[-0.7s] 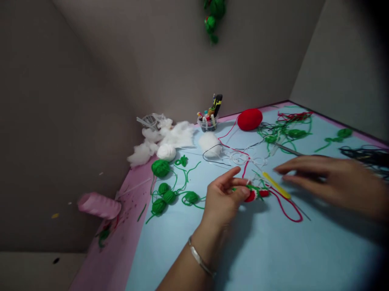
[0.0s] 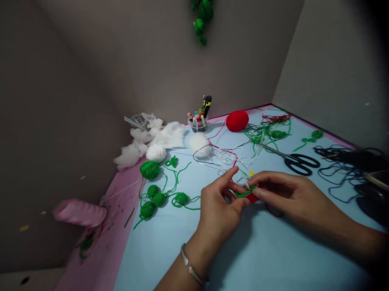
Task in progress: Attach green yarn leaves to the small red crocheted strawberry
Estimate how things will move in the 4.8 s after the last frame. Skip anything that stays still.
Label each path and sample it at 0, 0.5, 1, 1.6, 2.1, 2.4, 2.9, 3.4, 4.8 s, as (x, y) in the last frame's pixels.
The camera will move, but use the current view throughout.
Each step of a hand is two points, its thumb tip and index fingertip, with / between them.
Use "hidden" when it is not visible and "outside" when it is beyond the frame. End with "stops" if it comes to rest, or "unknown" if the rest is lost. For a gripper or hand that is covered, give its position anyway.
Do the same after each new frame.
small red crocheted piece with green edging: (249, 195) (244, 192) (239, 191) (247, 194) (247, 191) (246, 191) stops
left hand: (253, 202)/(239, 166) (258, 199)/(250, 185) (239, 189)/(231, 183) (242, 190)/(238, 188) (255, 189)/(239, 190) (256, 194)/(242, 193) (250, 189)/(241, 187) (252, 191)/(246, 190) (252, 190)/(250, 192)
right hand: (248, 190)/(248, 190) (257, 196)/(253, 204) (252, 201)/(253, 207) (254, 188)/(251, 188) (256, 188)/(248, 181) (264, 184)/(250, 174) (254, 189)/(249, 177) (249, 193)/(247, 187) (255, 193)/(251, 190)

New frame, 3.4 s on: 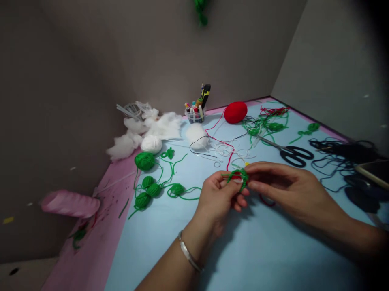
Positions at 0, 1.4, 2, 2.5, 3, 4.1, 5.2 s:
small red crocheted piece with green edging: (238, 178) (239, 180) (239, 183) (238, 187) (242, 195) (244, 192) (242, 188)
left hand: (248, 181)/(241, 180) (247, 180)/(245, 182) (246, 192)/(244, 196) (247, 188)/(246, 191) (248, 179)/(250, 195) (254, 185)/(256, 195) (245, 200)/(255, 198)
right hand: (245, 183)/(242, 178) (251, 183)/(247, 180) (262, 199)/(241, 199) (257, 192)/(240, 192) (270, 202)/(248, 206) (262, 195)/(243, 199) (252, 192)/(244, 194)

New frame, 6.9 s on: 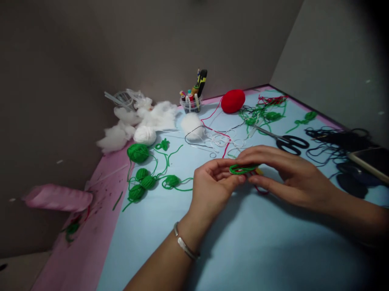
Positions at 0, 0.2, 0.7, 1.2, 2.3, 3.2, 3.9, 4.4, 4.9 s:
small red crocheted piece with green edging: (243, 170) (241, 168) (243, 173) (249, 177) (240, 169) (243, 176) (242, 171) (243, 171) (239, 171)
left hand: (266, 186)/(238, 165) (265, 185)/(239, 165) (251, 179)/(246, 170) (251, 184)/(256, 172) (256, 172)/(241, 166) (259, 183)/(249, 172) (252, 172)/(239, 168) (247, 161)/(247, 172) (249, 169)/(242, 173)
right hand: (249, 176)/(236, 167) (253, 174)/(246, 169) (253, 170)/(253, 173) (245, 176)/(254, 174) (251, 171)/(246, 171) (256, 174)/(253, 182) (250, 169)/(248, 173) (243, 167)/(246, 175) (242, 169)/(239, 173)

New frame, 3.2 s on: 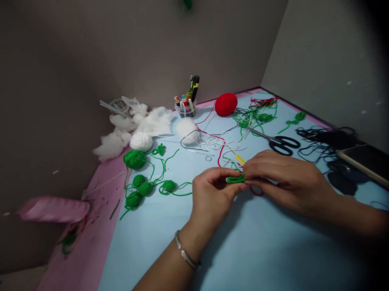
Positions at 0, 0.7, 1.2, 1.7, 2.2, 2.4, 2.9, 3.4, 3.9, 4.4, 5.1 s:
small red crocheted piece with green edging: (236, 179) (235, 175) (237, 174) (234, 175) (241, 198) (238, 192) (248, 179) (246, 176) (250, 181) stops
small red crocheted piece with green edging: hidden hidden hidden hidden (228, 170) (231, 177) (243, 169) (243, 164) (234, 168) (234, 170) (245, 168)
left hand: (252, 186)/(242, 176) (244, 176)/(232, 172) (239, 165)/(241, 175) (242, 173)/(237, 177) (237, 205)/(242, 202) (231, 197)/(235, 192) (241, 182)/(242, 179) (235, 182)/(240, 177) (239, 181)/(243, 177) (238, 182)/(243, 178) (242, 180)/(236, 177)
right hand: (249, 177)/(247, 185) (242, 173)/(241, 176) (236, 171)/(240, 178) (236, 173)/(234, 176) (240, 177)/(240, 183) (239, 170)/(237, 176) (256, 163)/(243, 164) (255, 158)/(244, 161) (250, 165)/(234, 173) (247, 169)/(232, 170) (249, 159)/(239, 160)

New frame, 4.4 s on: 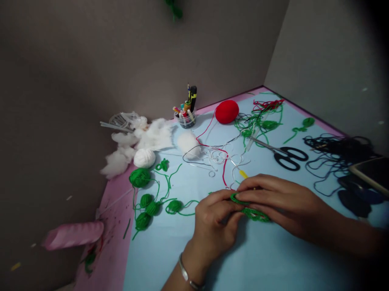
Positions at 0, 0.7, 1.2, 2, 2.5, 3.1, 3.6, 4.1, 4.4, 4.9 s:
small red crocheted piece with green edging: (255, 214) (255, 212) (256, 212) (243, 198) (238, 197) (244, 200) (240, 203) (239, 199) (235, 204) (240, 206)
small red crocheted piece with green edging: (239, 199) (250, 199) (243, 204) (241, 193) (237, 190) (246, 195) (239, 198) (237, 196) (234, 200) (240, 203)
left hand: (243, 211)/(248, 208) (247, 209)/(241, 206) (249, 207)/(242, 190) (232, 198)/(233, 198) (232, 200)/(233, 201) (241, 205)/(239, 203) (251, 210)/(243, 194) (244, 201)/(245, 204) (245, 210)/(235, 193) (235, 204)/(237, 208)
right hand: (252, 200)/(236, 201) (253, 191)/(243, 191) (250, 201)/(237, 203) (243, 197)/(238, 187) (246, 197)/(245, 201) (250, 196)/(244, 189) (247, 196)/(243, 196) (241, 200)/(237, 193) (240, 202)/(236, 200) (240, 204)/(239, 207)

